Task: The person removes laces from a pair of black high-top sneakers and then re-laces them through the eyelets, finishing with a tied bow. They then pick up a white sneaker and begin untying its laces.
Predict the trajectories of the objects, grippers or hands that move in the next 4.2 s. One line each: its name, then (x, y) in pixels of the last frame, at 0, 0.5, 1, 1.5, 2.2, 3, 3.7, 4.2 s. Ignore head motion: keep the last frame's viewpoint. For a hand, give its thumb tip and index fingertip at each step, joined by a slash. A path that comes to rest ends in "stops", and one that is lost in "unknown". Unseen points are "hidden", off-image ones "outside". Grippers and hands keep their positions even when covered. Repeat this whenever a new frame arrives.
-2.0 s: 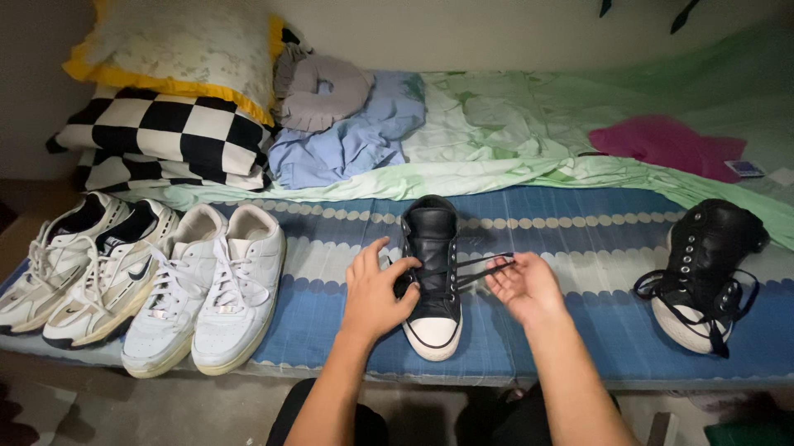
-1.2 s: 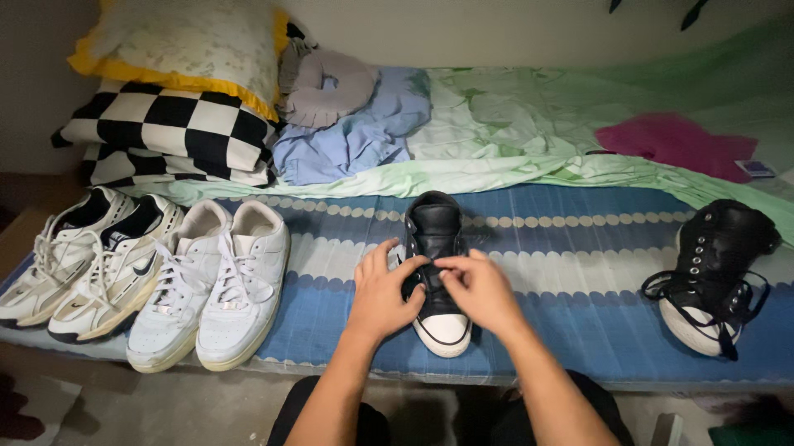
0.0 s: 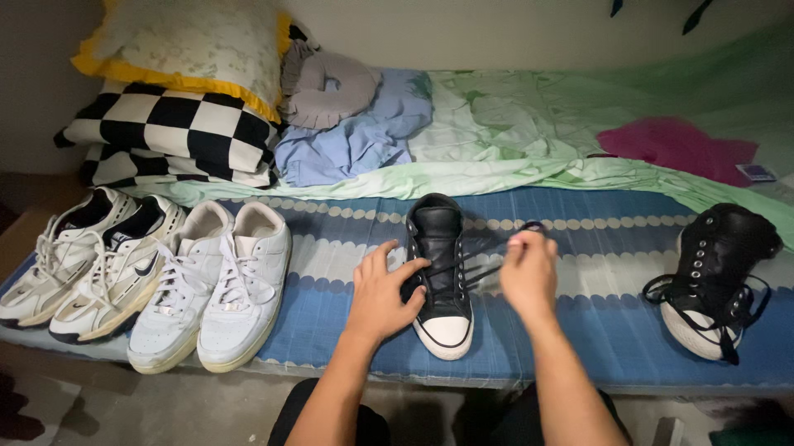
black shoelace: (474, 268) (479, 272) (441, 273) (431, 279) (452, 275) (477, 272) (443, 278) (421, 277)
left hand: (421, 292)/(425, 264) (420, 291)/(424, 264) (421, 292)/(425, 263) (421, 293)/(425, 262) (421, 292)/(424, 264) (436, 291)/(434, 276) (448, 289)/(445, 281) (402, 277)/(396, 267)
right hand: (516, 243)/(519, 240) (559, 239)/(557, 237) (451, 262)/(453, 258) (434, 282)/(435, 274) (488, 249)/(492, 247) (509, 244)/(515, 241) (452, 265)/(467, 248) (456, 265)/(472, 249)

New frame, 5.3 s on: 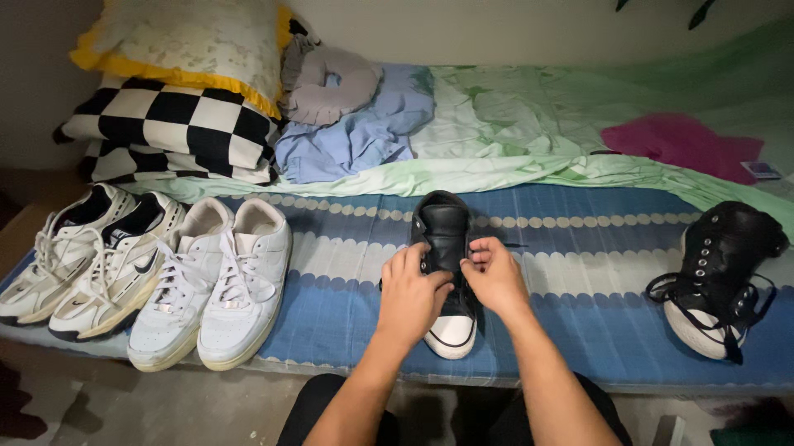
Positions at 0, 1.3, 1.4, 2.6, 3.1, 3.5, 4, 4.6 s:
black shoelace: (447, 285) (419, 267) (429, 272) (406, 274) (401, 272) (450, 287) (454, 291) (400, 273)
left hand: (450, 289)/(449, 275) (397, 265)/(389, 254) (417, 272)/(409, 259) (380, 258)/(378, 254) (373, 255)/(370, 250) (450, 284)/(450, 277) (451, 281)/(455, 277) (367, 251)/(367, 247)

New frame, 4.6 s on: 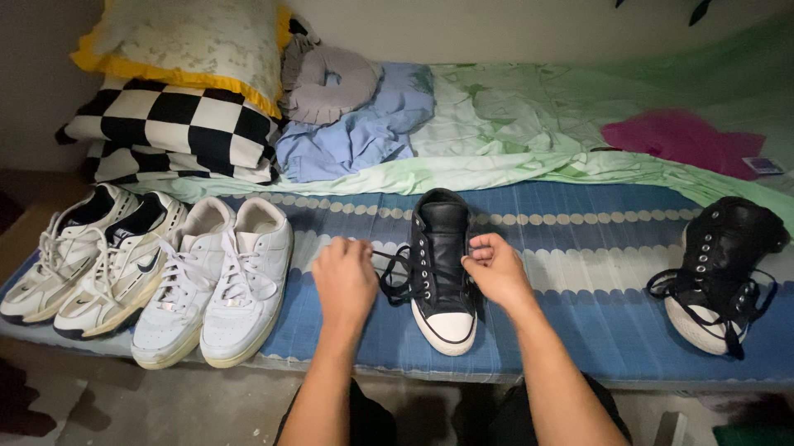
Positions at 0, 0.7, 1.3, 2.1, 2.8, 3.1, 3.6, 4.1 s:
black shoelace: (399, 271) (450, 289) (454, 295) (450, 292) (396, 274) (400, 276) (428, 288) (434, 284)
left hand: (366, 249)/(366, 246) (448, 276)/(449, 271) (457, 291)/(455, 282) (450, 289)/(446, 280) (368, 253)/(360, 248) (377, 259)/(375, 237) (430, 303)/(437, 269) (426, 306)/(433, 270)
right hand: (464, 260)/(473, 244) (464, 260)/(474, 245) (464, 259)/(473, 245) (464, 260)/(473, 245) (456, 262)/(463, 244) (443, 286)/(440, 274) (439, 290)/(443, 286) (442, 279)/(446, 279)

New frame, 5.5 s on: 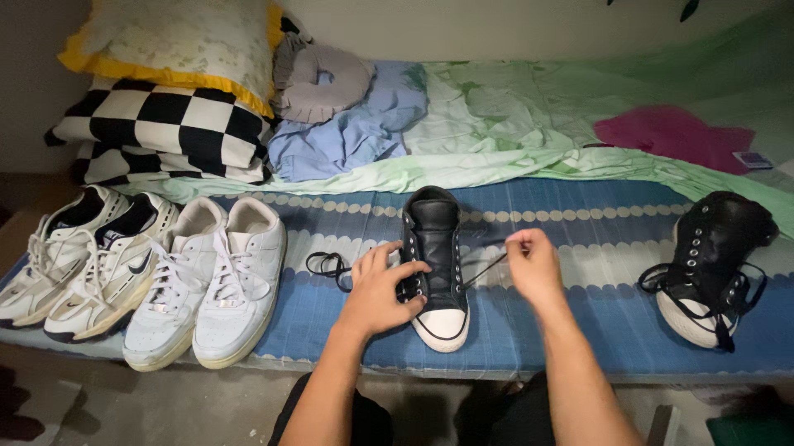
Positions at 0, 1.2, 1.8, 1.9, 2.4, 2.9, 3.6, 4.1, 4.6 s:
black shoelace: (469, 281) (427, 287) (452, 274) (459, 271) (475, 274) (429, 291) (444, 275) (475, 271) (459, 277)
right hand: (509, 240)/(509, 239) (430, 282)/(430, 278) (487, 250)/(489, 247) (499, 249)/(501, 245) (527, 235)/(531, 231) (433, 283)/(429, 272) (458, 261)/(457, 258) (527, 234)/(529, 233) (471, 249)/(467, 244)

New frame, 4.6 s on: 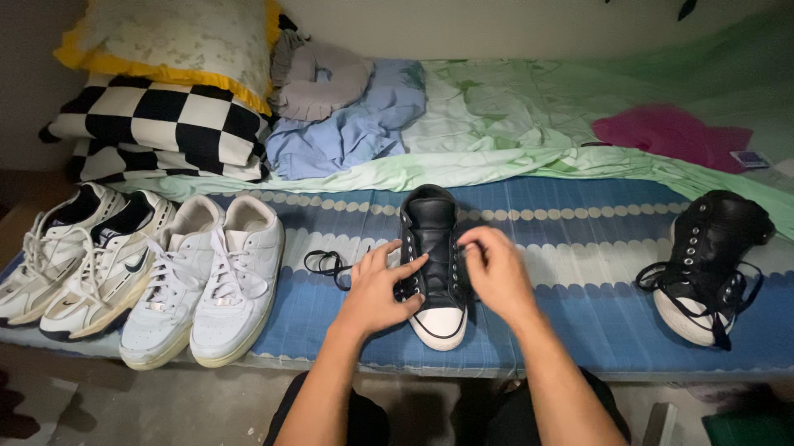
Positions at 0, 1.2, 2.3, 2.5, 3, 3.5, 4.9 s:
black shoelace: (458, 275) (470, 270) (423, 289) (426, 288) (445, 286) (481, 279) (473, 280)
left hand: (419, 304)/(426, 260) (419, 304)/(425, 261) (416, 304)/(425, 260) (419, 304)/(425, 260) (419, 306)/(426, 265) (430, 304)/(431, 274) (329, 259)/(326, 249)
right hand: (470, 247)/(466, 242) (501, 242)/(505, 242) (430, 279)/(431, 278) (437, 276)/(436, 275) (459, 261)/(457, 256) (503, 254)/(506, 250) (522, 261)/(520, 253)

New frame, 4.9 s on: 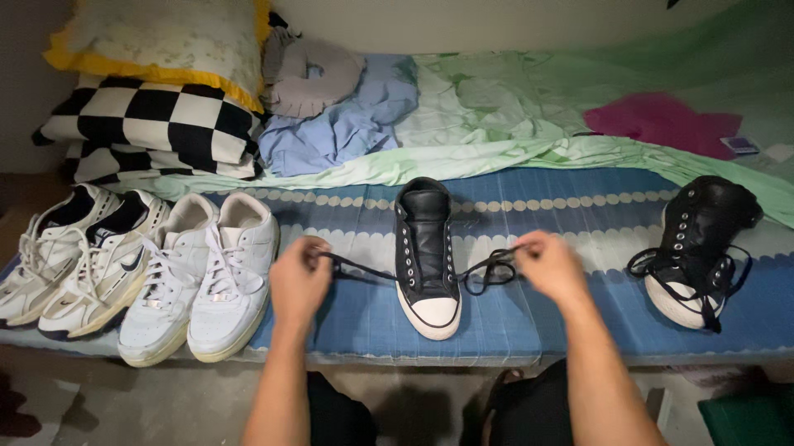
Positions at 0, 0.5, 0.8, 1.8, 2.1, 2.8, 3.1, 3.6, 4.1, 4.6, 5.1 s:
black shoelace: (469, 274) (473, 279) (430, 270) (410, 286) (440, 255) (462, 243) (483, 237) (503, 247) (398, 251) (386, 264) (429, 245)
left hand: (325, 256)/(322, 246) (320, 242)/(319, 240) (398, 249)/(392, 242) (397, 253)/(381, 232) (434, 274)/(414, 245) (410, 257)/(406, 256) (395, 251)/(397, 256) (389, 249)/(391, 256) (356, 236)/(367, 241) (354, 238)/(367, 232) (373, 245)/(392, 263)
right hand: (518, 255)/(516, 247) (526, 226)/(522, 219) (440, 256)/(435, 242) (413, 289)/(406, 287) (455, 234)/(450, 237) (510, 216)/(503, 217) (567, 211)/(554, 209) (623, 226)/(615, 233) (475, 234)/(474, 217) (404, 287)/(411, 280) (464, 238)/(453, 224)

